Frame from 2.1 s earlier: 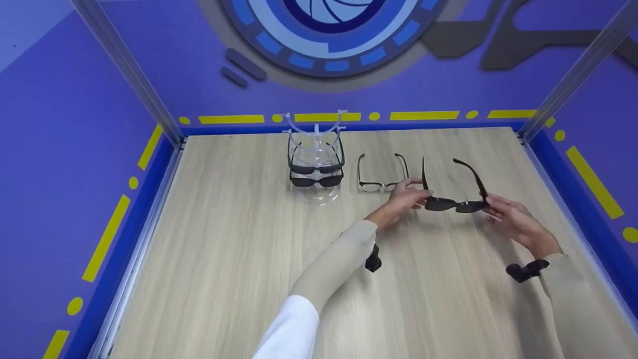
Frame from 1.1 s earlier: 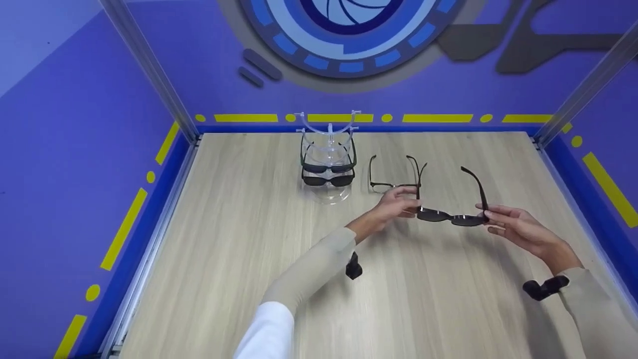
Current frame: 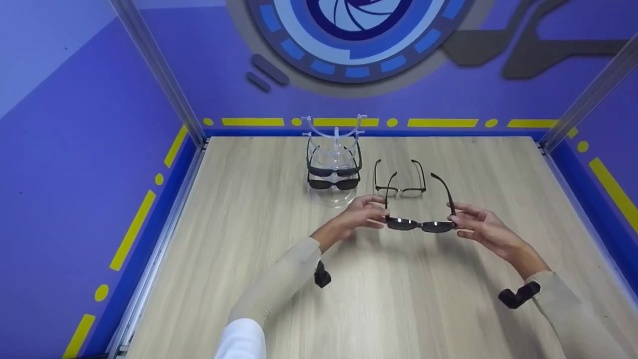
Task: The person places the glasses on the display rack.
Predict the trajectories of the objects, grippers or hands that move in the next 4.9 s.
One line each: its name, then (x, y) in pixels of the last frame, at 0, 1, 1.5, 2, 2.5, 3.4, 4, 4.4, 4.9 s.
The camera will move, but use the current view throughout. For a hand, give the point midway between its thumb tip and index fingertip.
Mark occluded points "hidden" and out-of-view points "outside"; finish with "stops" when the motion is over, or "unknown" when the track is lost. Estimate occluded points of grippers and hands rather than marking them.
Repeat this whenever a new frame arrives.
large black sunglasses: (420, 224) (390, 230) (377, 231) (369, 230) (361, 220) (351, 203) (348, 191) (348, 183) (343, 173)
left hand: (391, 212) (359, 218) (346, 220) (338, 219) (332, 209) (320, 197) (318, 185) (315, 176) (315, 167)
right hand: (453, 216) (424, 217) (413, 218) (406, 218) (400, 210) (389, 191) (386, 182) (383, 175) (380, 166)

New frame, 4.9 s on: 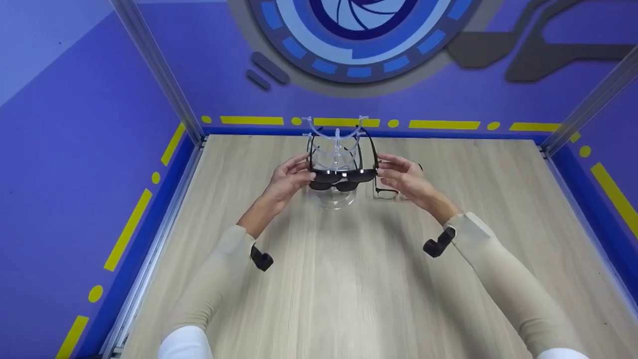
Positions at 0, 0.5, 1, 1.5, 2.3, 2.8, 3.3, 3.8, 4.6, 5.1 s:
large black sunglasses: (344, 175) (339, 165) (337, 158) stops
left hand: (315, 168) (312, 159) (311, 153) (312, 150) (307, 153) (304, 170) (304, 198) (321, 215) (355, 221) (368, 211)
right hand: (381, 168) (375, 158) (372, 153) (371, 150) (375, 156) (380, 172) (394, 198) (423, 221) (441, 222) (441, 213)

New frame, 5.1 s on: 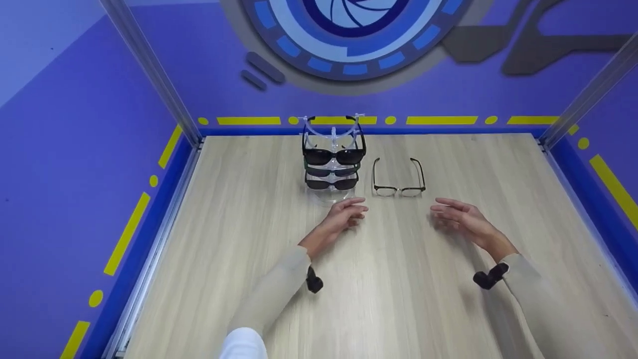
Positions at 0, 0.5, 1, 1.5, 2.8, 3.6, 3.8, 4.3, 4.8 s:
clear-lens thin-framed eyeglasses: (399, 189) (399, 189) (398, 194) (401, 205) (409, 218) (414, 223) (415, 222) (417, 219) (411, 218)
left hand: (367, 208) (376, 196) (380, 193) (381, 200) (386, 209) (388, 213) (387, 211) (387, 209) (380, 208)
right hand: (440, 209) (439, 196) (430, 193) (430, 200) (438, 212) (445, 215) (446, 211) (451, 205) (447, 203)

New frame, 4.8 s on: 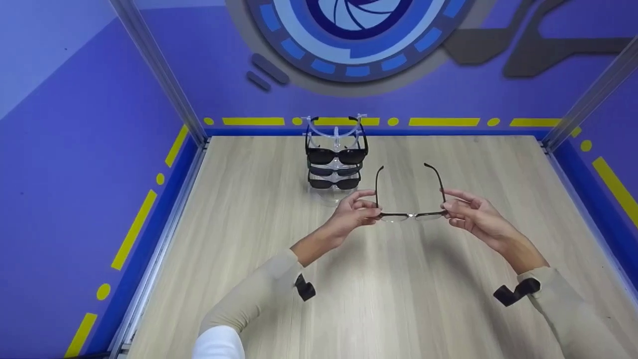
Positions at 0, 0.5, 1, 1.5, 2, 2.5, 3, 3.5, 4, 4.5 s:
clear-lens thin-framed eyeglasses: (411, 215) (399, 209) (398, 201) (399, 192) (389, 181) (376, 169) (360, 162) (347, 152) (338, 146) (334, 138)
left hand: (381, 206) (369, 200) (367, 190) (367, 181) (357, 170) (343, 159) (330, 152) (315, 144) (309, 138) (305, 131)
right hand: (447, 203) (437, 196) (435, 188) (436, 181) (428, 169) (413, 156) (396, 150) (382, 141) (375, 138) (369, 130)

